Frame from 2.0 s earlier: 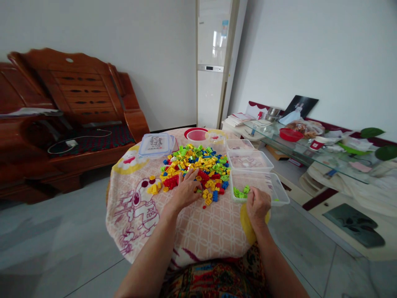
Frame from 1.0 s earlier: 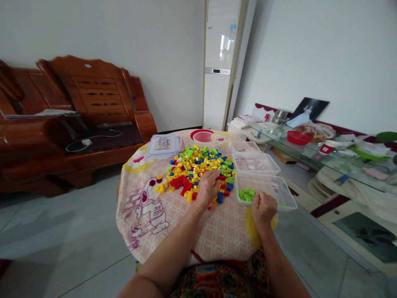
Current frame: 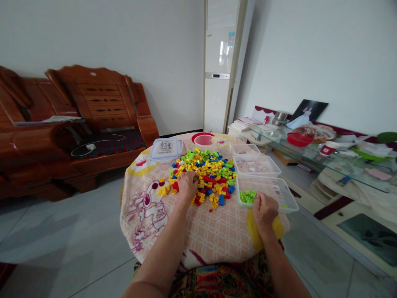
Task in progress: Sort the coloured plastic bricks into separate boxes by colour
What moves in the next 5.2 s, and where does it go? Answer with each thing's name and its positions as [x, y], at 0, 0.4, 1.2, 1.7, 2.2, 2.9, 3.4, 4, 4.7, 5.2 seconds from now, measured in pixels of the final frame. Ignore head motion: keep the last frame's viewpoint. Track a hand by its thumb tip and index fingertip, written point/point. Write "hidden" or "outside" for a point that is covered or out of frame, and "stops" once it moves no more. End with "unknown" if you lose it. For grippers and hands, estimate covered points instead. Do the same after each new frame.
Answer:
left hand: [196, 180]/[198, 178] [201, 175]/[201, 171] [205, 179]/[205, 169] [202, 178]/[206, 170] [194, 187]/[196, 184] [222, 185]/[225, 183] [214, 177]/[218, 171] [207, 180]/[208, 174] [205, 182]/[209, 179] [222, 183]/[225, 179]

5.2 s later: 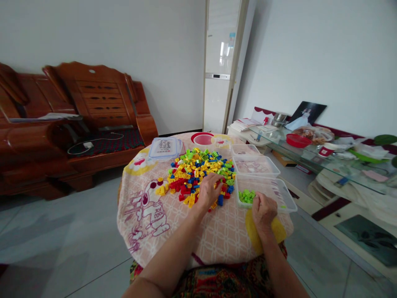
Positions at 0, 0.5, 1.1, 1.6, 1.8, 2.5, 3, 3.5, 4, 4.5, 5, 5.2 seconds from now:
small green plastic brick: [223, 180] [237, 189] hidden hidden hidden hidden hidden hidden hidden hidden hidden hidden
small green plastic brick: hidden hidden hidden hidden [205, 176] [237, 192] hidden hidden hidden hidden hidden hidden
small green plastic brick: hidden hidden hidden hidden hidden hidden hidden hidden hidden [215, 175] [242, 193] hidden
left hand: [221, 183]/[224, 179] [234, 192]/[239, 187] [205, 180]/[206, 181] [205, 182]/[207, 180] [206, 179]/[207, 176] [237, 195]/[241, 190] [213, 184]/[216, 180] [202, 178]/[204, 175] [214, 177]/[215, 176] [217, 177]/[216, 175] [243, 195]/[244, 189] [226, 182]/[230, 172]

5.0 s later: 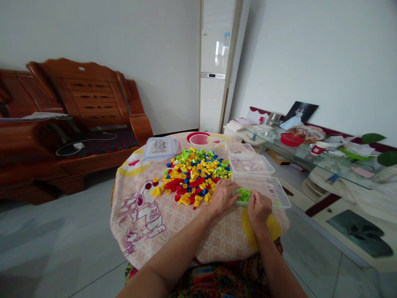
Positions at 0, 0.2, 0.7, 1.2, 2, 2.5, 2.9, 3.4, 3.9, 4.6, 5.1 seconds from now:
small green plastic brick: hidden hidden [217, 175] [239, 189] hidden hidden hidden hidden hidden hidden hidden
left hand: [239, 193]/[240, 188] [222, 181]/[226, 171] [216, 179]/[220, 174] [239, 192]/[242, 184] [221, 182]/[221, 179] [218, 182]/[218, 183] [217, 182]/[216, 184] [217, 182]/[215, 184] [211, 180]/[213, 181] [224, 182]/[227, 177] [215, 182]/[218, 178]

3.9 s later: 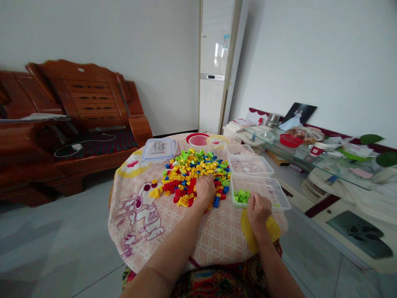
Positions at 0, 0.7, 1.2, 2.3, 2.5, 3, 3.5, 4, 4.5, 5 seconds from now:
left hand: [211, 181]/[212, 182] [224, 184]/[227, 179] [215, 183]/[218, 180] [227, 184]/[231, 179] [217, 181]/[221, 177] [218, 183]/[220, 182] [222, 180]/[223, 181] [223, 186]/[224, 184] stops

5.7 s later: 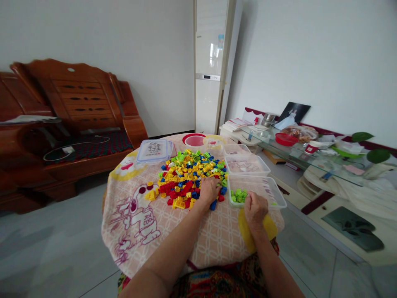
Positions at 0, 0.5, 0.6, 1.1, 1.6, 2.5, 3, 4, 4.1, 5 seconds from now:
left hand: [221, 187]/[220, 186] [223, 187]/[222, 186] [223, 187]/[222, 186] [223, 187]/[224, 186] [223, 183]/[225, 182] [217, 180]/[216, 179] [215, 180]/[211, 179] [215, 178]/[217, 175] [218, 182]/[219, 175] [215, 183]/[219, 180]

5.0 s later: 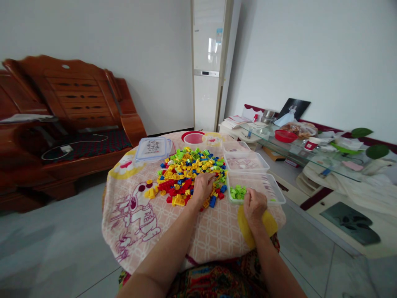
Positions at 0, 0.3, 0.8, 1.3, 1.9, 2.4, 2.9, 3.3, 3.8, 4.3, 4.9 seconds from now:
small green plastic brick: hidden hidden hidden hidden [222, 178] [229, 180] [232, 184] stops
left hand: [214, 180]/[218, 177] [220, 186]/[221, 187] [219, 186]/[221, 185] [221, 182]/[227, 174] [221, 183]/[224, 181] [226, 184]/[232, 177] [217, 181]/[217, 183] [217, 182]/[219, 183] [220, 180]/[223, 181] [219, 180]/[225, 176] [225, 185]/[226, 183]

